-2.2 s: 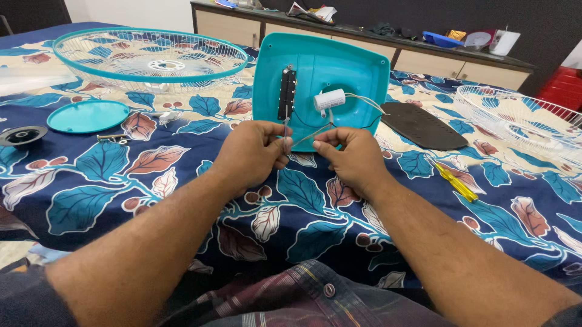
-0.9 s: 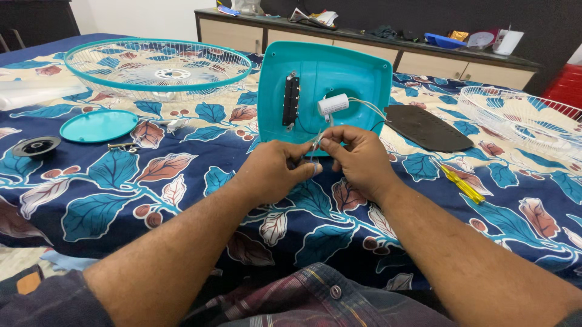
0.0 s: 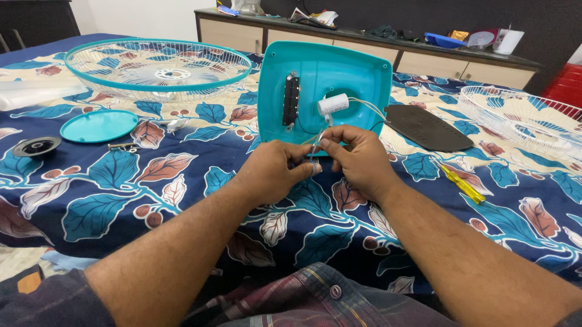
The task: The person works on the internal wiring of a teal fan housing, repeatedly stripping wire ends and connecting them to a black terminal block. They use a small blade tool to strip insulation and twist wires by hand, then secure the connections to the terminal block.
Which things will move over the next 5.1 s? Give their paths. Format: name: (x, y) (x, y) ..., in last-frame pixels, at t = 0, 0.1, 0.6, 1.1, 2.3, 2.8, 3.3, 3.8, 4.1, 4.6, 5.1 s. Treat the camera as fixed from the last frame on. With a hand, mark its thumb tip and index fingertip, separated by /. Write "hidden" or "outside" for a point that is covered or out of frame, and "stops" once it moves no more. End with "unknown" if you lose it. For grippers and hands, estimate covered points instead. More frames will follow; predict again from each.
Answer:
small metal scissors: (315, 148) (315, 148) (301, 135) (220, 121) (211, 147) (197, 150) stops
left hand: (317, 171)/(317, 149) (317, 171)/(317, 150) (304, 157)/(304, 143) (211, 143)/(216, 130) (214, 137)/(209, 134) (313, 151)/(307, 151) (308, 143)/(301, 153) (313, 145)/(309, 150) (309, 140)/(305, 153) (313, 144)/(308, 147) (309, 138)/(306, 155)
right hand: (323, 144)/(319, 141) (323, 143)/(319, 141) (321, 147)/(316, 144) (317, 147)/(315, 145) (318, 153)/(316, 149) (315, 154)/(314, 150) (319, 152)/(316, 148) (319, 151)/(316, 149) stops

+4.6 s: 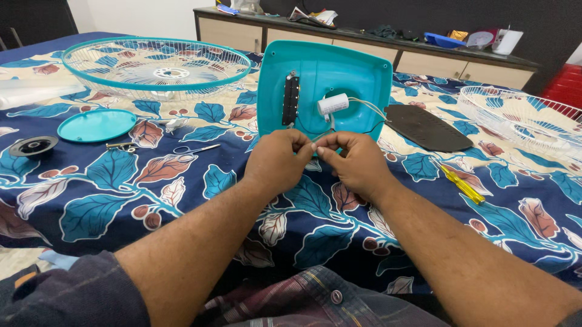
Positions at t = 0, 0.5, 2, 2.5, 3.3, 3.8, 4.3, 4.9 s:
teal fan base housing: (326, 94) (326, 94) (326, 94) (326, 94) (333, 98) (336, 99) stops
thin grey wire: (320, 136) (319, 137) (304, 150) (304, 150) (304, 150) (304, 150) hidden hidden
left hand: (313, 145)/(307, 148) (309, 139)/(306, 156) (291, 122)/(289, 130) (273, 115)/(237, 93) (287, 128)/(268, 111) (292, 130)/(273, 115) stops
right hand: (319, 150)/(315, 148) (318, 148)/(316, 145) (304, 123)/(308, 120) (303, 122)/(304, 123) (315, 120)/(316, 121) (318, 117)/(319, 120) (319, 119)/(319, 122) (319, 118)/(321, 115)

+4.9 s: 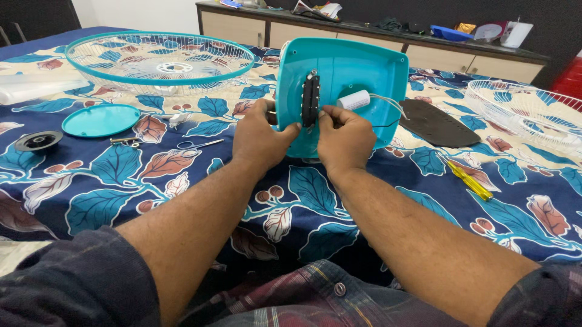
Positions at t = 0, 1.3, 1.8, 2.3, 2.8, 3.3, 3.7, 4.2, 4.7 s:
left hand: (298, 127)/(278, 112) (296, 129)/(278, 113) (296, 128)/(277, 113) (298, 129)/(278, 114) (302, 131)/(277, 113) (303, 133)/(277, 112) (303, 132)/(277, 112) (302, 122)/(293, 98) (317, 129)/(314, 132)
right hand: (323, 112)/(325, 110) (315, 117)/(308, 105) (315, 118)/(313, 111) (320, 113)/(317, 111) (325, 114)/(327, 108) (328, 117)/(328, 110) (327, 118)/(327, 110) (327, 135)/(342, 118) (324, 132)/(340, 120)

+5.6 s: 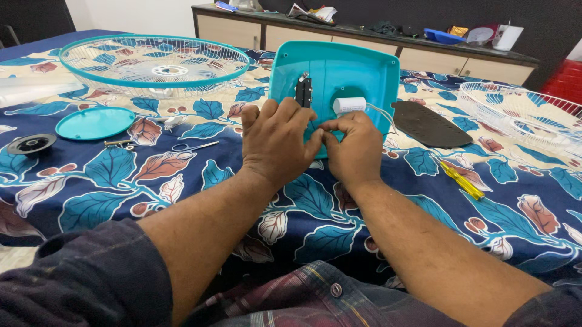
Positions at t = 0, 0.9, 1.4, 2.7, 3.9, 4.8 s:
left hand: (318, 132)/(310, 124) (309, 120)/(300, 131) (281, 101)/(262, 93) (275, 102)/(264, 97) stops
right hand: (321, 134)/(323, 126) (317, 124)/(320, 120) (317, 114)/(316, 109) (315, 123)/(336, 87) (315, 123)/(332, 96) (311, 118)/(329, 93)

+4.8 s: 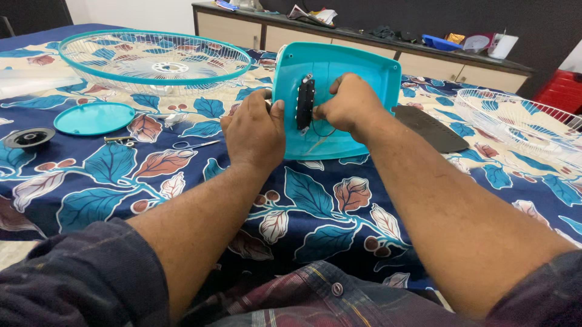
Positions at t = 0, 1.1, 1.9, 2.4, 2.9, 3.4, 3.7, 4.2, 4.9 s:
left hand: (280, 102)/(269, 95) (279, 103)/(268, 94) (281, 102)/(270, 94) (283, 104)/(270, 95) (283, 104)/(271, 95) (283, 105)/(271, 96) (288, 106)/(269, 91) (294, 121)/(270, 94) (293, 121)/(270, 95)
right hand: (315, 117)/(333, 93) (313, 114)/(316, 98) (317, 116)/(320, 108) (318, 113)/(319, 109) (319, 113)/(319, 111) (315, 114)/(318, 113) (319, 114)/(318, 112) (317, 110)/(318, 113) (323, 107)/(318, 109)

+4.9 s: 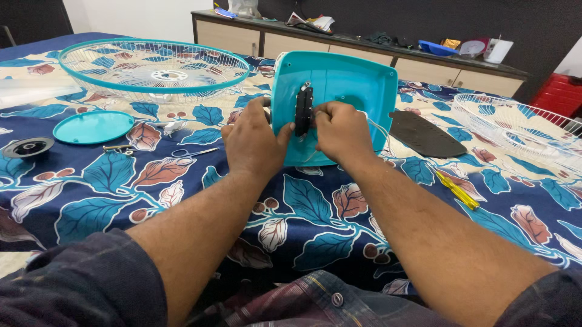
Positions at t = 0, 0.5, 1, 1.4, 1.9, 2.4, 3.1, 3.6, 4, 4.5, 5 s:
teal fan base housing: (334, 107) (333, 106) (323, 103) stops
thin grey wire: (312, 156) (312, 156) (312, 156) (312, 156) (311, 144) (316, 147) (320, 142) (320, 141) (318, 148) (321, 143) (324, 141)
left hand: (291, 128)/(267, 103) (270, 120)/(260, 105) (256, 114)/(255, 104) (293, 129)/(287, 119) (300, 156)/(287, 158) (312, 160)/(304, 156) (304, 157)/(299, 155) (306, 157)/(302, 139) (317, 156)/(312, 149) (308, 151)/(306, 150) (317, 151)/(309, 153)
right hand: (320, 114)/(315, 116) (389, 109)/(412, 89) (384, 129)/(374, 128) (396, 116)/(409, 119) (328, 147)/(334, 151) (316, 155)/(314, 143) (335, 139)/(338, 137) (327, 146)/(330, 141) (319, 151)/(320, 145) (330, 135)/(322, 142) (327, 133)/(325, 134)

